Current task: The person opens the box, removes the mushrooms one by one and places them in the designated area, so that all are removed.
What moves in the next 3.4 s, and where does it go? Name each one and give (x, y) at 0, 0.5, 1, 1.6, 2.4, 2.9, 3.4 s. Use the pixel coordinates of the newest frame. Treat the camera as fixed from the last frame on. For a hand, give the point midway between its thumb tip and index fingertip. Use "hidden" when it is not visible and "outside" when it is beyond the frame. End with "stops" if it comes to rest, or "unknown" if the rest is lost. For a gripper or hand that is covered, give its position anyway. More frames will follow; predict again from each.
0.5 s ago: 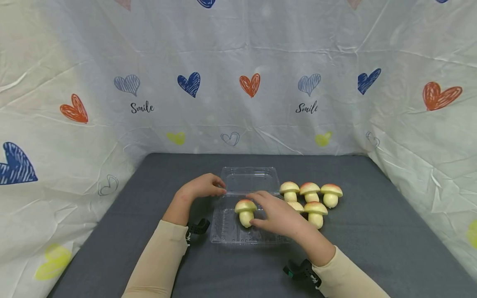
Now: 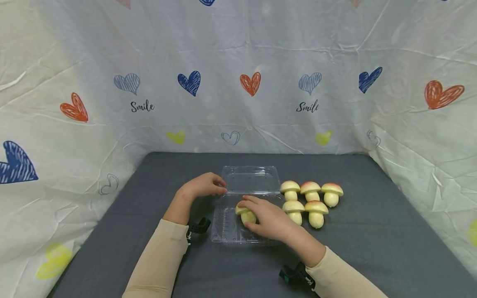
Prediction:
yellow toy mushroom with red-tipped cap: (247, 213) (251, 215) (253, 215) (269, 204) (317, 196) (342, 206) (342, 214)
right hand: (239, 215) (246, 215) (247, 213) (264, 202) (311, 196) (338, 201) (337, 205)

